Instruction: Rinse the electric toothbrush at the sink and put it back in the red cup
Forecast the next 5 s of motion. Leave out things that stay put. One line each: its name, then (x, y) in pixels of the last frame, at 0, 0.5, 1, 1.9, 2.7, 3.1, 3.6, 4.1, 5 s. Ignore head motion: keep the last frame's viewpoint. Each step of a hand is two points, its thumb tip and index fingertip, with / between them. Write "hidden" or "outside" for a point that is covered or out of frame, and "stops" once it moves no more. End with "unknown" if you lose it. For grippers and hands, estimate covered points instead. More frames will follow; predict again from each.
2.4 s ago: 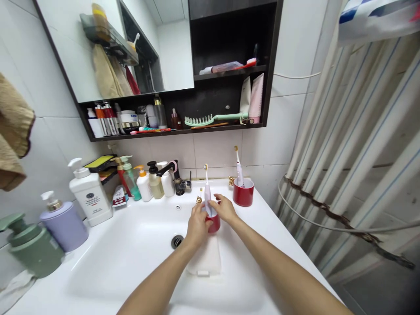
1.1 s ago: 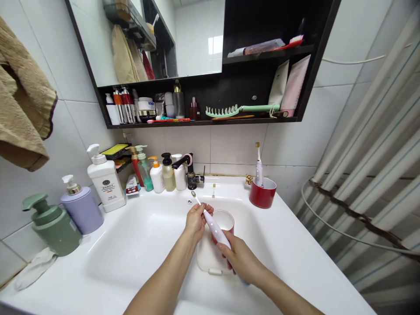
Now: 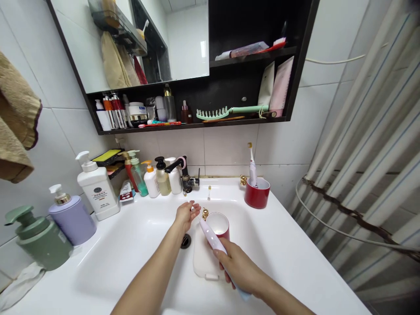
toothbrush head with gray bristles: (192, 208) (208, 186) (205, 191) stops
toothbrush head with yellow bristles: (209, 192) (209, 192) (208, 187) (192, 196) stops
left hand: (195, 202)/(195, 204) (206, 192)/(203, 191) (212, 197)/(211, 195) (200, 203)/(198, 207) (202, 204)/(204, 209) stops
right hand: (216, 248)/(213, 251) (215, 249)/(210, 248) (216, 246)/(210, 240) (213, 243)/(210, 248) stops

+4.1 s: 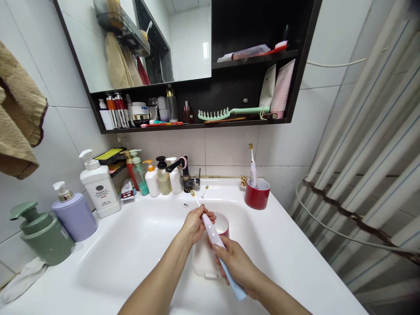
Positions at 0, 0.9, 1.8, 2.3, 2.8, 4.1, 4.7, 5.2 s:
pink and blue electric toothbrush: (219, 247) (219, 245) (216, 247) (216, 248) (218, 246) (219, 227) (219, 211) (226, 171)
red cup with gold handle: (221, 227) (221, 227) (221, 227) (221, 227) (221, 227) (221, 227) (221, 239) (229, 193)
toothbrush head with yellow bristles: (195, 198) (195, 197) (189, 206) (195, 194) (199, 197) (218, 174) (220, 181) (225, 150)
left hand: (204, 205)/(206, 210) (203, 204)/(207, 209) (193, 200)/(197, 207) (197, 200)/(201, 208) (205, 205)/(208, 211) (204, 201)/(209, 203) (216, 236)/(220, 237) (229, 191)/(229, 188)
right hand: (213, 242)/(211, 244) (215, 244)/(211, 246) (211, 243)/(209, 249) (211, 242)/(209, 248) (212, 240)/(211, 247) (218, 212)/(211, 221) (217, 209)/(216, 213) (231, 177)/(231, 175)

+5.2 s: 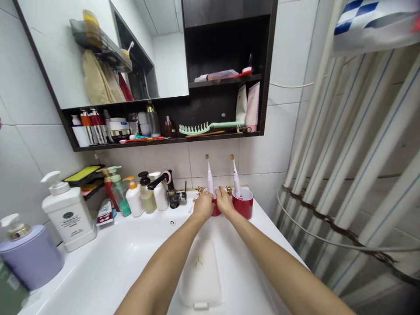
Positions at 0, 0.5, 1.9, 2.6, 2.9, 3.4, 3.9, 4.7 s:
pink patterned electric toothbrush: (237, 186) (237, 186) (234, 205) (178, 229) (180, 237) (189, 253) (188, 264) (194, 249)
red cup with gold handle: (243, 205) (243, 205) (234, 230) (202, 251) (204, 245) stops
toothbrush head with yellow bristles: (233, 162) (233, 162) (229, 172) (150, 196) (150, 197) (169, 211) (167, 213) (193, 204)
left hand: (214, 204)/(213, 202) (210, 198)/(208, 184) (216, 217)/(213, 214) (169, 214)/(166, 210) (170, 217)/(167, 216) (174, 220)/(176, 221) (173, 221)/(173, 223) (192, 211)/(192, 211)
right hand: (215, 190)/(216, 187) (219, 189)/(223, 178) (233, 235)/(232, 231) (202, 259)/(200, 256) (199, 255)/(196, 237) (191, 272)/(190, 270) (189, 269)/(190, 281) (195, 264)/(191, 263)

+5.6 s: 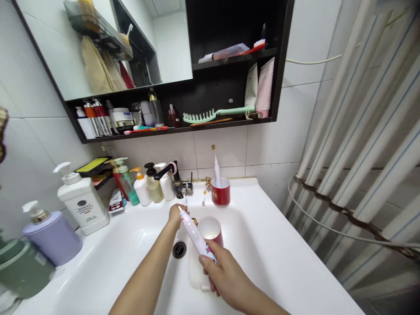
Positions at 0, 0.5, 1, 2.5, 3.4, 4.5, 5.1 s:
pink patterned electric toothbrush: (198, 241) (193, 250) (196, 251) (199, 249) (209, 207) (254, 179) (249, 172)
red cup with gold handle: (211, 233) (211, 233) (211, 233) (211, 233) (211, 233) (255, 204) (247, 195)
toothbrush head with gray bristles: hidden (174, 216) (180, 215) (175, 204) (212, 166) (255, 155) (249, 152)
left hand: (188, 207)/(186, 207) (177, 210)/(176, 211) (181, 211)/(181, 211) (183, 209)/(186, 213) (199, 223)/(201, 220) (253, 203)/(255, 202) (219, 202)/(221, 200)
right hand: (202, 257)/(196, 251) (197, 261)/(196, 264) (198, 256)/(199, 263) (200, 256)/(198, 256) (203, 207)/(204, 205) (249, 182)/(248, 181) (244, 179)/(244, 174)

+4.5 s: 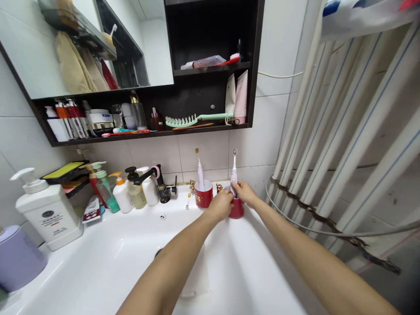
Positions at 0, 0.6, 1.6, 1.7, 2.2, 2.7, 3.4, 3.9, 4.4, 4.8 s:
pink and blue electric toothbrush: (200, 176) (201, 184) (192, 248) (187, 271) (183, 264) (181, 266) (181, 266) (177, 278) (184, 255) (185, 250)
red cup with gold handle: (203, 194) (204, 202) (190, 240) stops
red cup with gold handle: (236, 206) (228, 197) stops
toothbrush head with yellow bristles: (198, 155) (200, 160) (180, 195) (168, 208) (161, 212) (159, 214) (157, 215) (157, 223) (171, 208) (180, 199)
left hand: (232, 205)/(235, 203) (201, 205)/(204, 203) (176, 220)/(180, 217) (177, 218)/(181, 217) (171, 220)/(172, 221) (170, 221)/(170, 221) (168, 220)/(168, 221) (159, 218)/(159, 218) unknown
right hand: (230, 184)/(229, 183) (225, 181)/(225, 177) (188, 230)/(187, 233) (184, 246)/(182, 257) (179, 255)/(178, 261) (178, 255)/(176, 263) (177, 256)/(174, 266) (176, 266)/(173, 276) (183, 254)/(178, 254) (184, 254)/(178, 254)

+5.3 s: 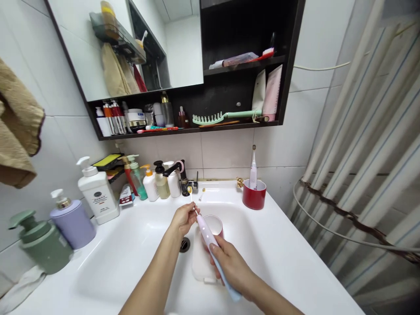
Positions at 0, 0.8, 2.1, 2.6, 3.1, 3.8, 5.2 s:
pink and blue electric toothbrush: (215, 251) (211, 253) (214, 251) (216, 230) (210, 215) (227, 172) (222, 174)
red cup with gold handle: (214, 230) (214, 230) (214, 230) (214, 230) (214, 242) (229, 193) (224, 192)
toothbrush head with yellow bristles: (191, 194) (189, 203) (194, 200) (207, 177) (208, 183) (225, 152) (220, 153)
left hand: (196, 203)/(196, 205) (198, 210)/(198, 212) (203, 211)/(205, 215) (200, 205)/(203, 206) (210, 242)/(213, 242) (229, 192)/(231, 192) (213, 199)/(219, 215)
right hand: (211, 243)/(205, 245) (208, 243)/(205, 250) (209, 240)/(205, 242) (212, 216)/(210, 223) (207, 215)/(207, 221) unknown

